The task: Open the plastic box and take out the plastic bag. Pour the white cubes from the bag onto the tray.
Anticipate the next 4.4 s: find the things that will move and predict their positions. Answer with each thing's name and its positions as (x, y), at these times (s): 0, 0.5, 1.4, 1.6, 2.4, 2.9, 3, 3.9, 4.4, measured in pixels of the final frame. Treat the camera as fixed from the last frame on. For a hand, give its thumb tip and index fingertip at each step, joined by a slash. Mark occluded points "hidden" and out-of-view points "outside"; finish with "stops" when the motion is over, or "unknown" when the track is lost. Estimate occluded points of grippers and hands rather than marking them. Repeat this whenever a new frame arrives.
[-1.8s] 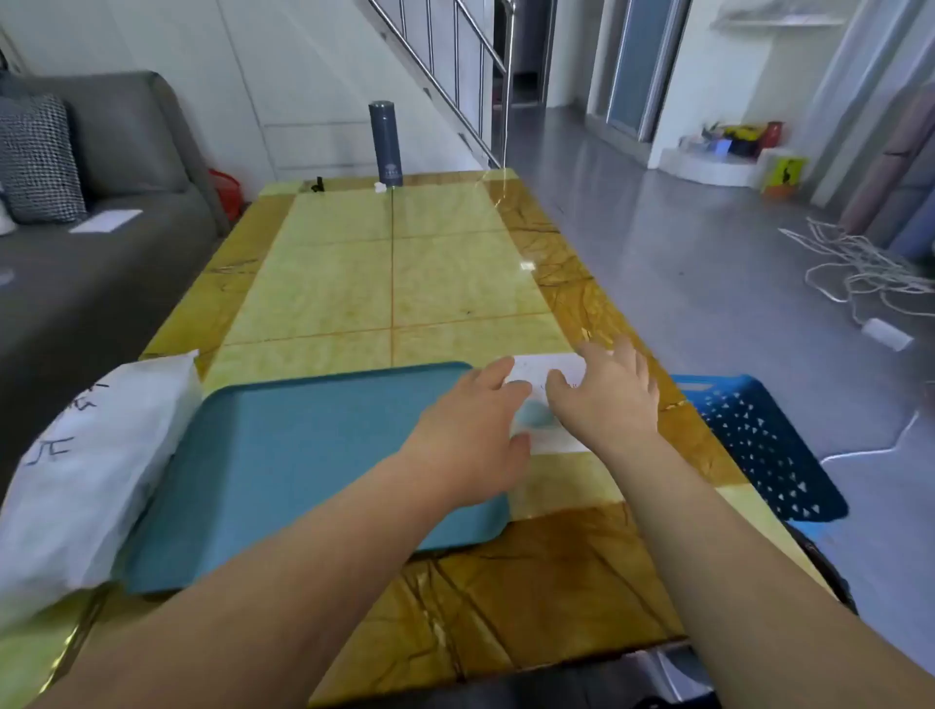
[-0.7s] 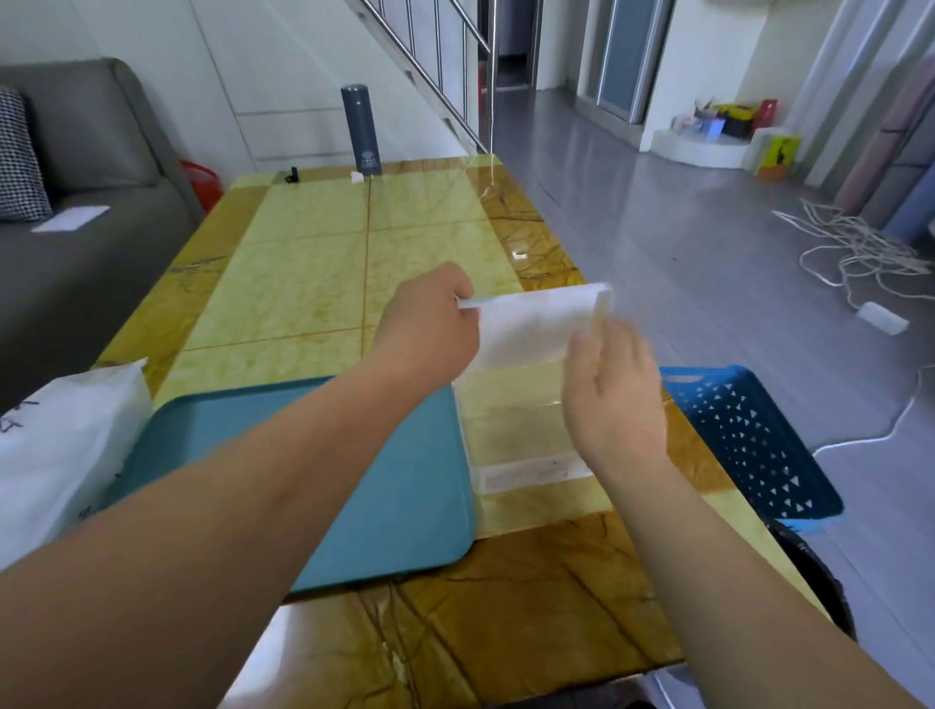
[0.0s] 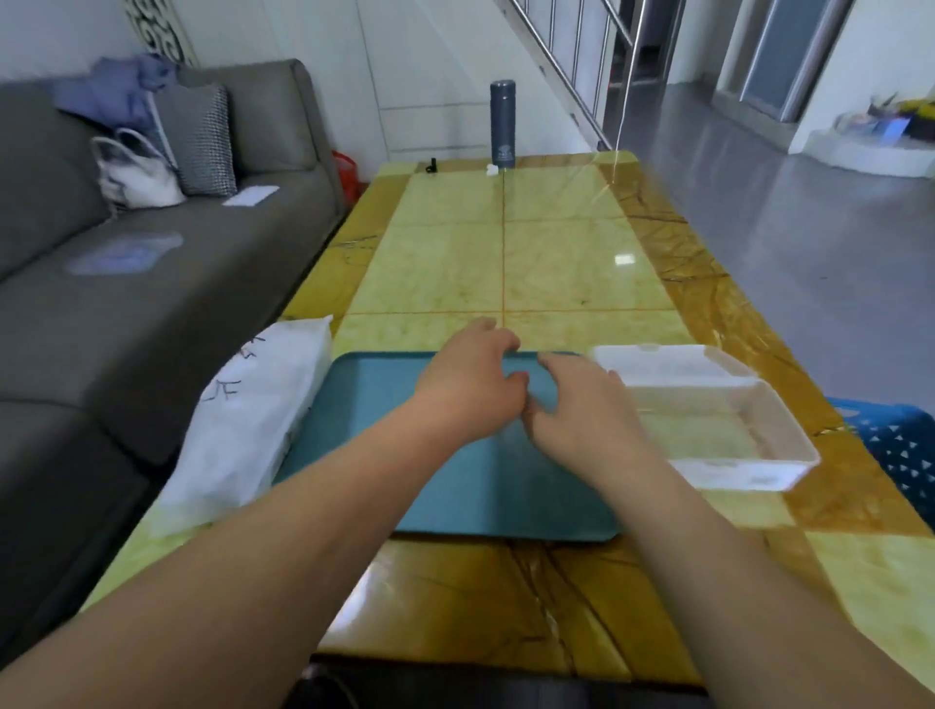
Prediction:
translucent plastic bag with black writing: (248, 417) (261, 391) (485, 381) (491, 392) (479, 389) (523, 435) (523, 439) (520, 409) (519, 400)
left hand: (523, 370)/(512, 339) (278, 407)/(273, 373) (401, 326)/(404, 329) (412, 343)/(407, 333) (403, 319)/(414, 322) (442, 338)/(458, 329) (447, 331)/(460, 325) (453, 453)/(438, 467) (492, 436)/(462, 449)
right hand: (527, 398)/(534, 374) (375, 439)/(385, 416) (491, 395)/(513, 351) (509, 396)/(507, 360) (490, 393)/(501, 324) (458, 325)/(445, 298) (458, 319)/(444, 320) (530, 259)/(528, 269) (528, 267)/(524, 269)

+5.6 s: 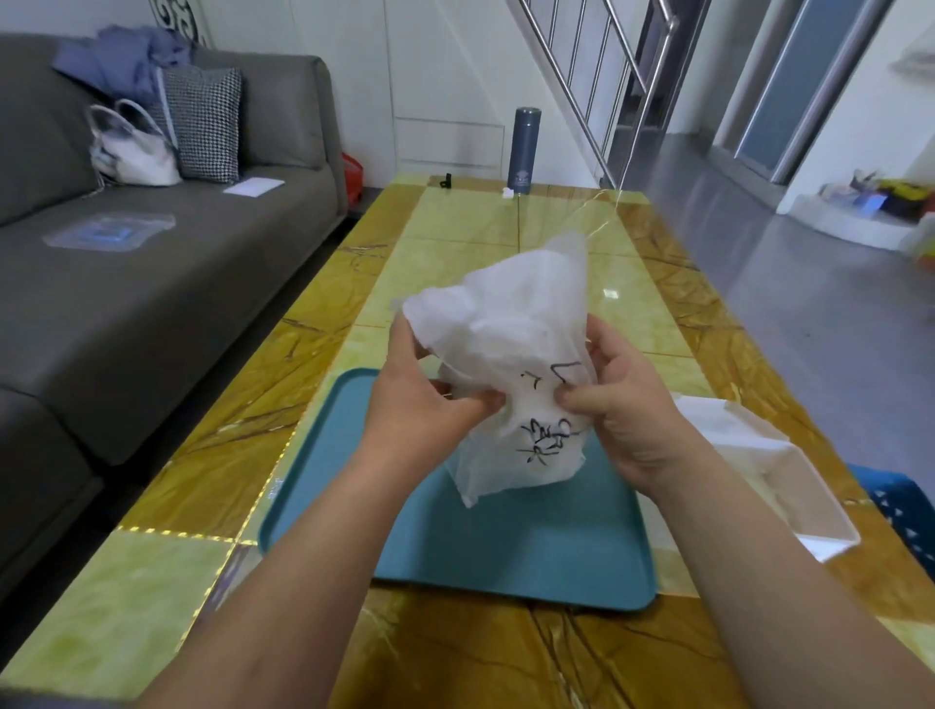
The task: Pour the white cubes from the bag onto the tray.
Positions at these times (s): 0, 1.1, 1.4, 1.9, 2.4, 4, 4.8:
translucent plastic bag with black writing: (514, 365) (569, 371) (570, 370) (565, 378) (561, 380) (543, 377) (648, 333)
bunch of white cotton squares: hidden (477, 427) (475, 472) (441, 449) stops
left hand: (506, 393)/(447, 316) (474, 463)/(469, 432) (478, 480)/(465, 364) (587, 365)/(581, 343) (531, 378)/(525, 380) (565, 389)/(543, 372) (570, 447)/(578, 376)
right hand: (559, 408)/(555, 325) (657, 281)/(617, 278) (660, 280)/(614, 277) (623, 293)/(576, 299) (665, 285)/(618, 286) (556, 350)/(542, 348) (711, 303)/(669, 298)

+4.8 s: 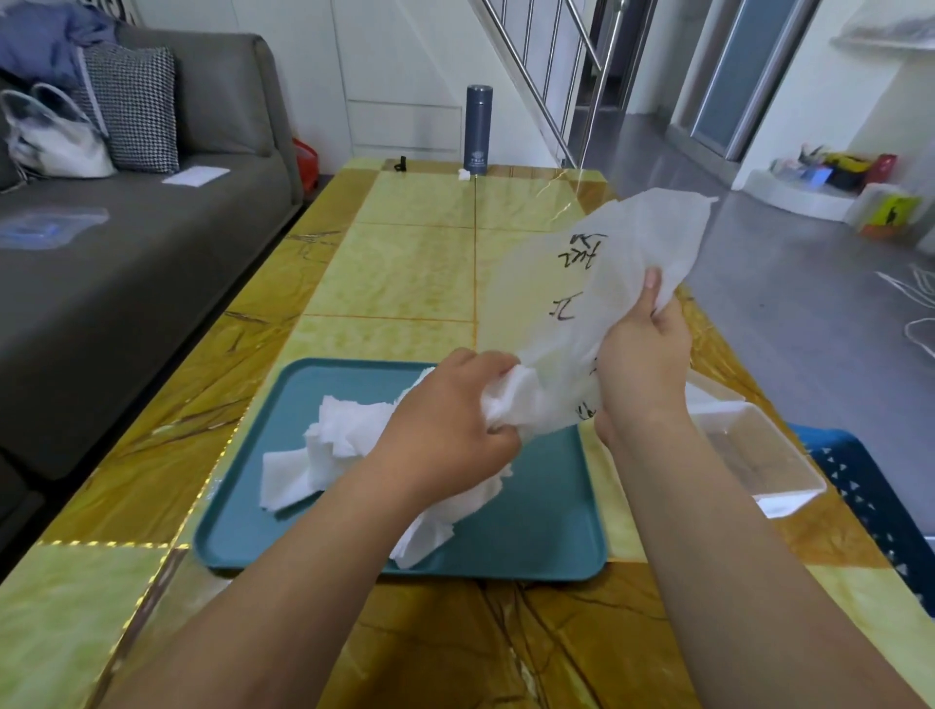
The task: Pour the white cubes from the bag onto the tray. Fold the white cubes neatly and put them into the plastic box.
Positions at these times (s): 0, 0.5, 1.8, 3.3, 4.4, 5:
translucent plastic bag with black writing: (587, 304) (609, 283) (587, 290) (427, 304) stops
stack of white cotton squares: hidden hidden (487, 506) (487, 506) (496, 537) (483, 460)
left hand: (513, 423)/(520, 352) (539, 410)/(524, 338) (509, 401)/(501, 355) (467, 335)/(421, 316) (489, 572)/(506, 495) (470, 481)/(480, 422)
right hand: (643, 269)/(604, 266) (670, 254)/(628, 258) (648, 262)/(606, 276) (522, 348)/(520, 328) (518, 500)/(552, 530) (515, 492)/(512, 487)

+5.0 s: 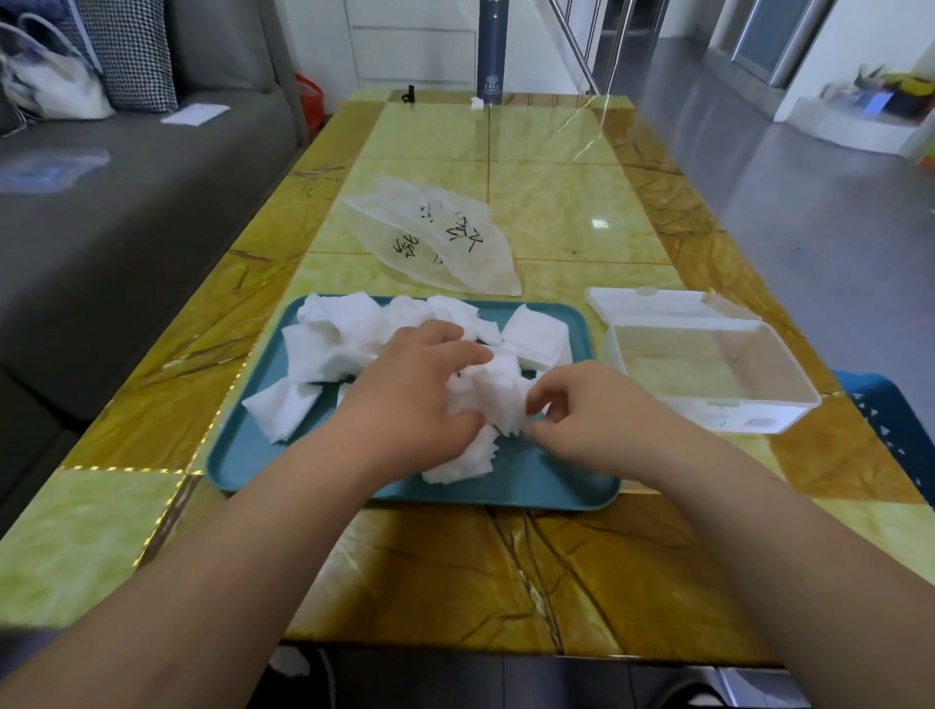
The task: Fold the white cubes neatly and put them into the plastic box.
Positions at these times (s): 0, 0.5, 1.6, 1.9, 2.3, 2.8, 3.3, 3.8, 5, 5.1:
stack of white cotton squares: (494, 392) (502, 368) (518, 356) (519, 342) (516, 357) (513, 353) (515, 360) (526, 358) (510, 350) (511, 348)
left hand: (480, 412)/(491, 354) (515, 381)/(509, 375) (490, 348)/(489, 350) (470, 339)/(463, 343) (486, 350)/(488, 346) (492, 348)/(490, 345) (489, 348)/(498, 353) (422, 290)/(431, 303) (478, 342)/(481, 333) (483, 355)/(485, 323)
right hand: (527, 424)/(523, 419) (524, 374)/(537, 376) (546, 329)/(519, 336) (579, 314)/(562, 327) (546, 335)/(529, 333) (527, 340)/(516, 335) (524, 379)/(517, 347) (538, 370)/(544, 343) (535, 354)/(517, 343) (538, 351)/(520, 340)

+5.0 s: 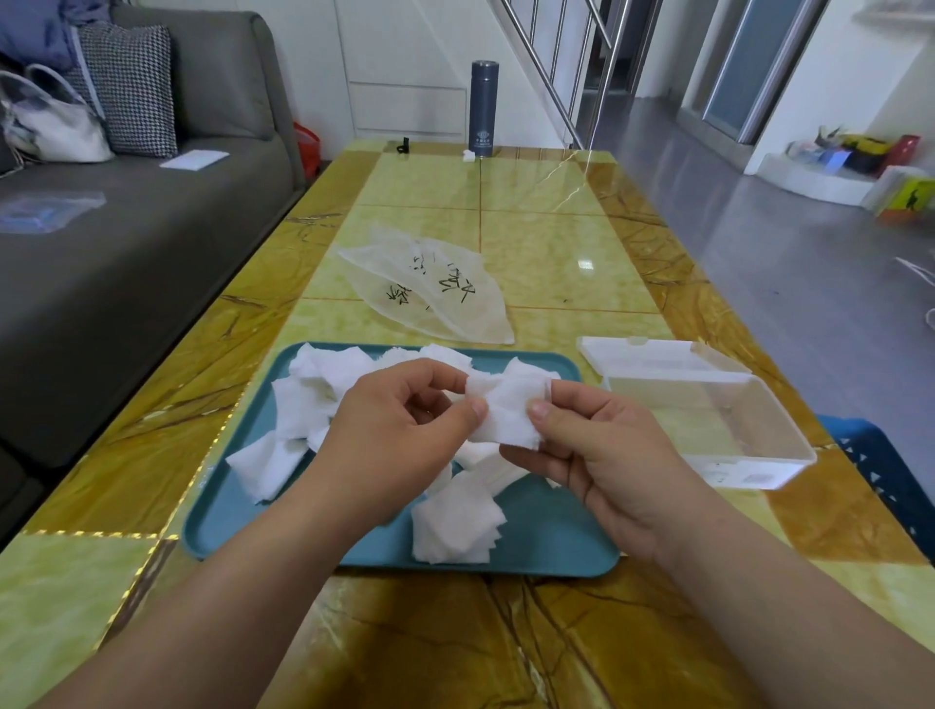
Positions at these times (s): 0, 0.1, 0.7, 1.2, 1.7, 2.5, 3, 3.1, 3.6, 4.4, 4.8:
stack of white cotton squares: (507, 408) (508, 405) (502, 384) (507, 393) (509, 391) (519, 410) (510, 411) (509, 410) (503, 426) (493, 431) (494, 425)
left hand: (475, 399)/(477, 390) (479, 413)/(482, 380) (444, 383)/(445, 365) (488, 402)/(477, 413) (490, 399)/(474, 412) (479, 397)/(500, 399) (475, 396)/(494, 404) (476, 396)/(496, 404) (485, 392)/(497, 417) (483, 389)/(488, 425) (470, 380)/(482, 416)
right hand: (532, 411)/(513, 398) (535, 408)/(516, 395) (545, 400)/(530, 388) (531, 406)/(518, 390) (527, 409)/(519, 387) (518, 423)/(521, 390) (515, 421)/(535, 380) (515, 425)/(528, 380) (513, 430)/(512, 379) (508, 438)/(505, 398) (505, 438)/(520, 402)

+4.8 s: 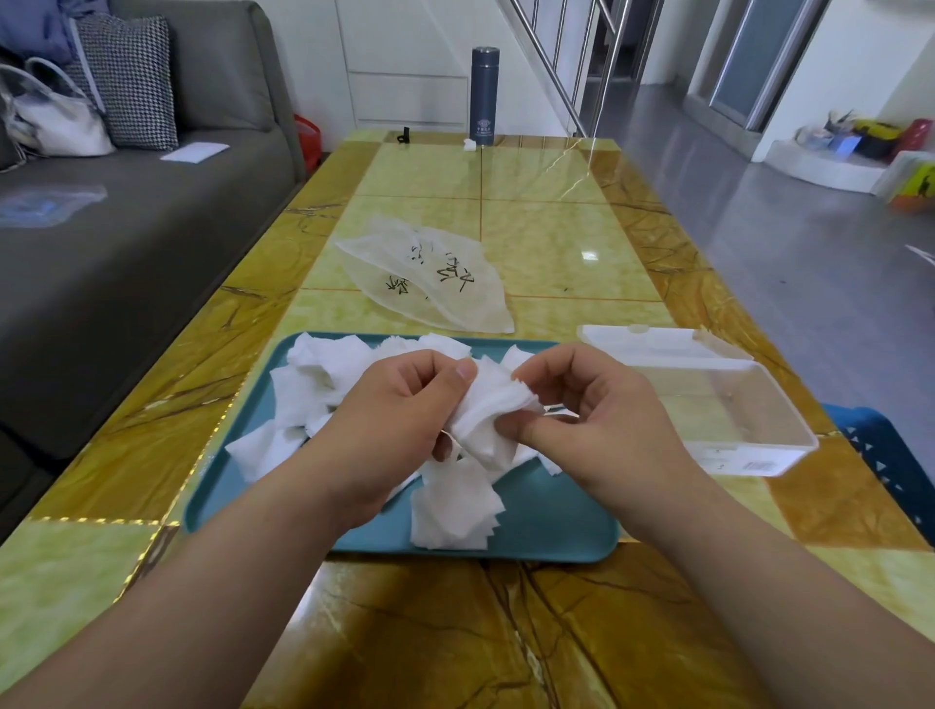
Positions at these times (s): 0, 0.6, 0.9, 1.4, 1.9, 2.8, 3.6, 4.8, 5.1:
stack of white cotton squares: (489, 411) (493, 422) (488, 416) (509, 410) (500, 406) (498, 401) (505, 385) (517, 401) (537, 394)
left hand: (466, 367)/(478, 403) (480, 408)/(493, 408) (477, 398)/(480, 407) (493, 408)/(505, 375) (493, 404)/(482, 369) (500, 398)/(467, 383) (459, 371)/(450, 373) (493, 406)/(498, 398) (521, 406)/(528, 415)
right hand: (501, 424)/(515, 388) (499, 429)/(493, 384) (504, 433)/(507, 408) (534, 396)/(528, 373) (524, 406)/(494, 386) (526, 396)/(480, 383) (540, 378)/(507, 367) (533, 423)/(507, 387) (534, 414)/(524, 359)

